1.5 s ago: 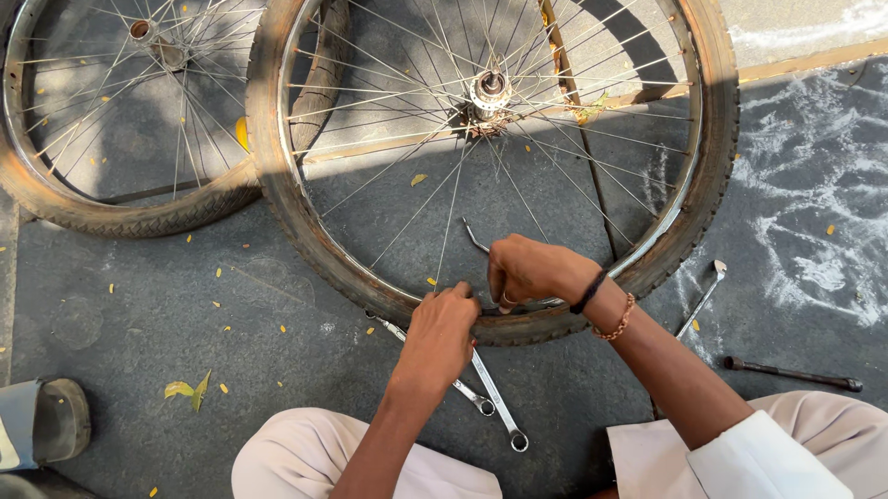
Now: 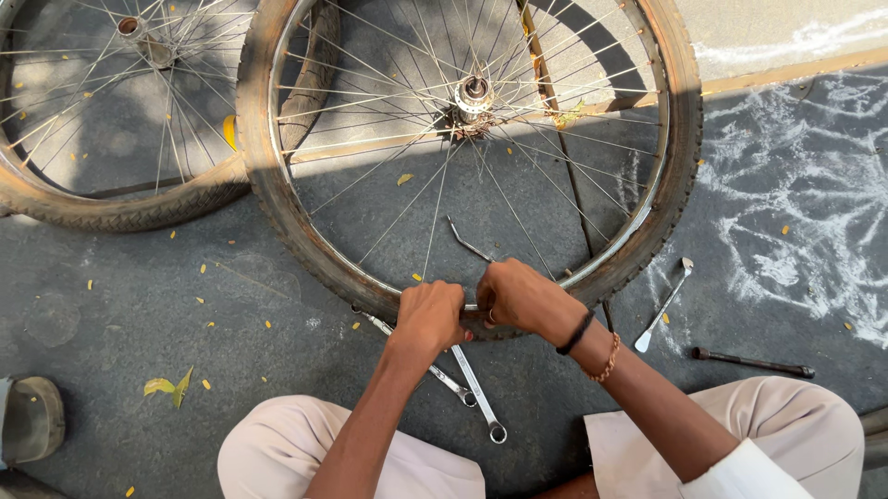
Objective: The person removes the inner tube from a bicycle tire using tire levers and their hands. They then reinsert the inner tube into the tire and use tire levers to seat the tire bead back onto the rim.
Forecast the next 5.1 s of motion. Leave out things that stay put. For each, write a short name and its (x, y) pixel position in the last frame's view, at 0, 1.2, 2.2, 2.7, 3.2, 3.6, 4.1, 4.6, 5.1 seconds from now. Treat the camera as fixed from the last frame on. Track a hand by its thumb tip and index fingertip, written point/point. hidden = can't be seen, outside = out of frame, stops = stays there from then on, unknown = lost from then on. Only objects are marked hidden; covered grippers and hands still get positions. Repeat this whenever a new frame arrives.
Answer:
bicycle wheel with sprocket hub and tire: (472, 103) (469, 112) (478, 123) (478, 122) (476, 122) (469, 119) stops
shiny flat-tipped tire lever: (665, 305) (665, 305) (661, 325) (551, 322) (546, 290) (535, 285) (538, 275) (541, 271) (535, 288)
left hand: (469, 334)/(453, 314) (479, 342)/(470, 299) (474, 333)/(484, 302) (472, 340)/(482, 291) (494, 336)/(486, 294) (504, 341)/(497, 298) (500, 338)/(496, 301) (489, 337)/(498, 299) (489, 340)/(496, 295)
right hand: (491, 315)/(484, 307) (537, 335)/(541, 321) (692, 336)/(678, 326) (559, 336)/(562, 326) (555, 291)/(571, 304) (543, 276)/(554, 294) (565, 277)/(583, 289) (550, 264)/(558, 260) (546, 279)/(551, 269)

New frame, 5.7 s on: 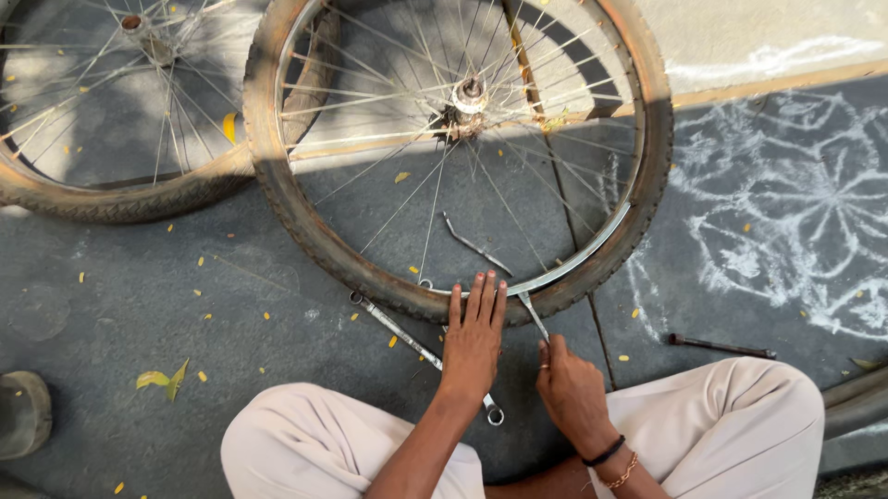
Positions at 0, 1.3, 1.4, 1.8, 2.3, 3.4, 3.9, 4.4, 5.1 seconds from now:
bent dark metal tire lever: (475, 247) (475, 247) (475, 247) (475, 247) (475, 247) (528, 228) (521, 234) (509, 235) (510, 238)
shiny flat-tipped tire lever: (538, 326) (532, 333) (533, 336) (511, 382) (505, 356) (503, 328) (505, 326) (503, 329) (476, 336)
left hand: (499, 341)/(503, 279) (538, 318)/(536, 344) (542, 326)/(541, 344) (516, 380)/(512, 404) (506, 362)/(491, 376) (500, 294)/(479, 311) (502, 293)/(484, 307) (499, 298)/(487, 323) (483, 288)/(483, 315)
right hand: (541, 348)/(552, 351) (526, 365)/(539, 359) (525, 372)/(541, 369) (557, 398)/(553, 394) (547, 342)/(553, 332) (530, 205)/(534, 217) (515, 213)/(521, 200) (498, 217)/(504, 221) (505, 219)/(509, 225)

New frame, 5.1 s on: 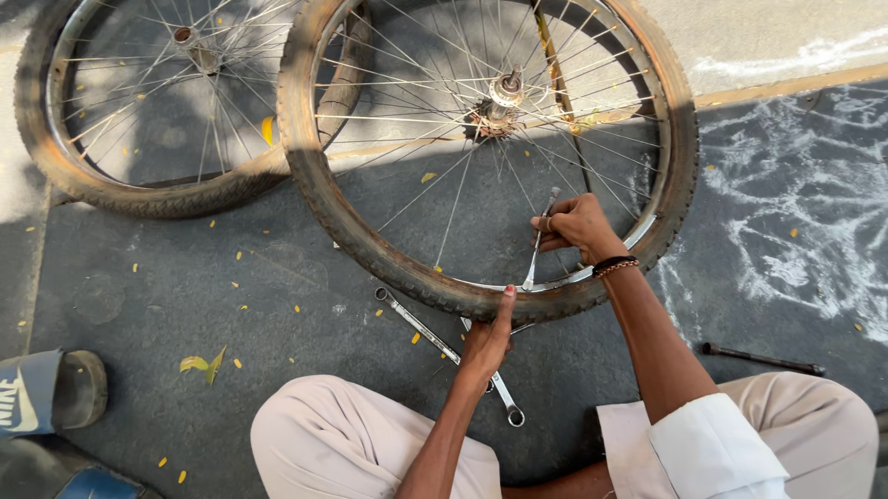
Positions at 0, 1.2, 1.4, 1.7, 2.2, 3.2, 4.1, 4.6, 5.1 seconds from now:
bent dark metal tire lever: (540, 238) (503, 340) (508, 345) (499, 341) (497, 343) (505, 345) (485, 334) (490, 324) (427, 321)
shiny flat-tipped tire lever: (502, 337) (483, 366) (470, 348) (479, 315) (495, 301) (547, 281) (571, 260) (588, 306) (615, 334)
left hand: (510, 289)/(510, 316) (484, 350)/(469, 390) (464, 372)/(460, 412) (517, 329)/(490, 343) (504, 331)/(504, 347) (519, 334)/(481, 320) (489, 325)/(496, 346) (496, 318)/(498, 339) (431, 312)/(428, 332)
right hand: (535, 219)/(539, 225) (527, 387)/(501, 337) (531, 389)/(501, 344) (539, 403)/(505, 344) (534, 478)/(527, 451) (537, 288)/(524, 291) (581, 254)/(588, 251) (589, 330)/(602, 338) (630, 366)/(631, 345)

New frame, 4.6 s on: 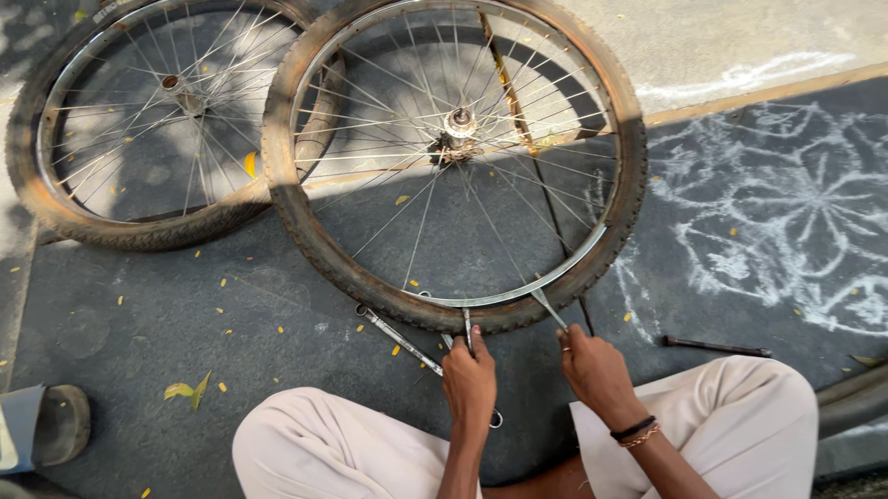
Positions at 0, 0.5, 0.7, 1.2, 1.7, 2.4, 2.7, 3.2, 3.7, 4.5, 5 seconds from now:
bicycle wheel with sprocket hub and tire: (457, 141) (464, 162) (468, 164) (454, 161) stops
bent dark metal tire lever: (469, 340) (410, 340) (403, 337) (399, 337) (400, 335) (397, 338) (398, 338) (397, 337) (400, 344) (401, 342) (396, 337)
shiny flat-tipped tire lever: (558, 320) (579, 340) (569, 336) (539, 325) (538, 290) (520, 287) (516, 286) (527, 331) (515, 379) (498, 294) (486, 313)
left hand: (474, 334)/(478, 355) (415, 333)/(413, 354) (409, 332)/(406, 354) (405, 328)/(407, 351) (404, 327)/(408, 351) (405, 330)/(407, 355) (406, 329)/(406, 353) (405, 326)/(405, 350) (439, 329)/(400, 353) (426, 331)/(402, 352) (419, 330)/(404, 352)
right hand: (560, 341)/(573, 348) (594, 367)/(594, 349) (579, 363)/(575, 334) (548, 336)/(553, 327) (543, 290)/(554, 288) (526, 276)/(532, 287) (521, 276)/(521, 286) (520, 333)/(532, 332) (518, 401)/(528, 406) (482, 329)/(507, 321) (487, 352)/(496, 317)

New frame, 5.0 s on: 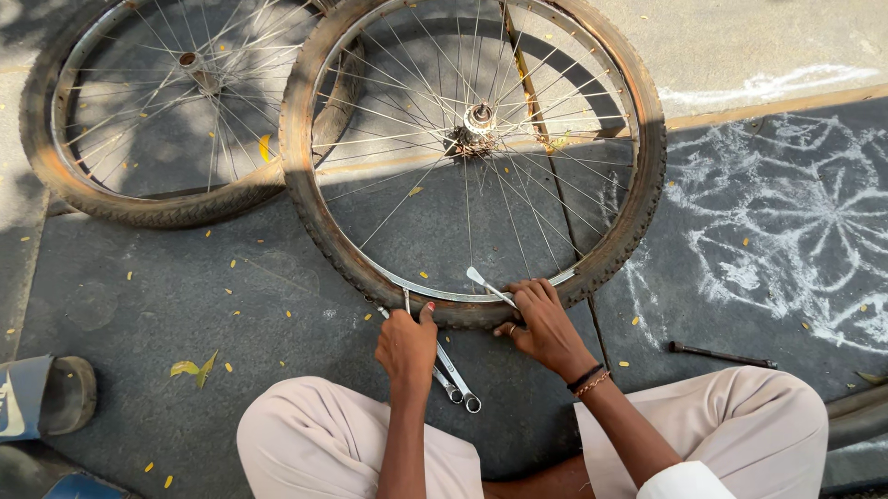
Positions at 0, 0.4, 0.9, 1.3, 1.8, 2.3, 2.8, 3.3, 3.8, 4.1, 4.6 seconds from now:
bent dark metal tire lever: (408, 312) (409, 316) (409, 313) (407, 311) (347, 284) (339, 269) stops
shiny flat-tipped tire lever: (499, 294) (504, 286) (506, 293) (504, 294) (436, 300) (573, 271) (571, 246) (547, 247) (537, 231) (543, 230) (542, 224)
left hand: (431, 306)/(414, 328) (431, 306)/(409, 328) (417, 301)/(413, 329) (414, 302)/(413, 332) (356, 273)/(346, 297) (343, 254)/(330, 277) (339, 250)/(326, 274) stops
right hand: (498, 333)/(510, 299) (496, 334)/(511, 294) (501, 326)/(513, 294) (503, 326)/(515, 303) (421, 327)/(446, 310) (576, 277)/(575, 272) (568, 256)/(581, 266) (533, 241)/(539, 238) (538, 219)/(532, 221) (534, 212)/(540, 221) (536, 195)/(543, 209)

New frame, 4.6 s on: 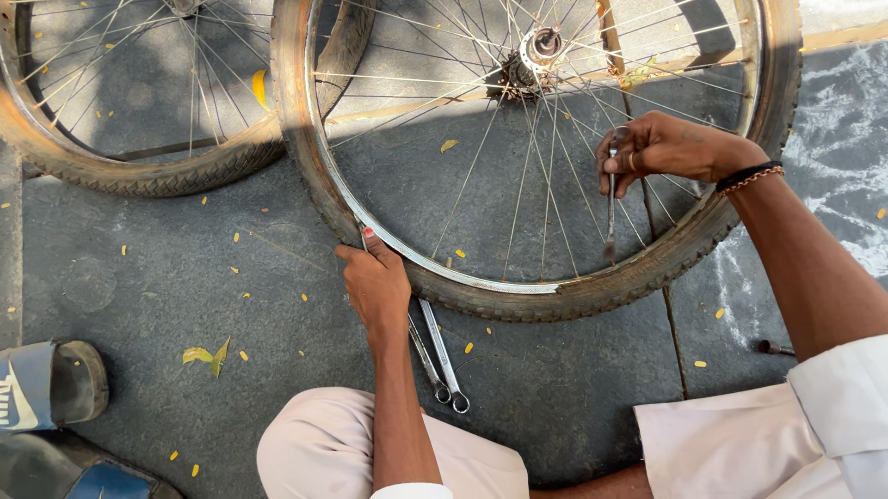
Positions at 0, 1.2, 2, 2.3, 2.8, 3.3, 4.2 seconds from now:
bicycle wheel with sprocket hub and tire: (536, 65) (526, 80) (530, 70) (525, 95) (531, 84) (539, 98) (522, 84)
bent dark metal tire lever: (366, 248) (370, 250) (361, 224) (325, 199) (285, 133) stops
shiny flat-tipped tire lever: (612, 198) (654, 320) (664, 347) (639, 391) (640, 374) (660, 396) (577, 222)
left hand: (369, 233)/(359, 253) (374, 234)/(364, 256) (365, 209)/(351, 231) (335, 180)/(313, 202) (342, 224)/(271, 244) (493, 291)/(492, 299) (436, 255)/(391, 266)
right hand: (607, 163)/(614, 180) (639, 336)/(635, 316) (697, 382)/(695, 359) (679, 410)/(668, 390) (680, 387)/(665, 373) (701, 400)/(694, 384) (583, 187)/(574, 184)

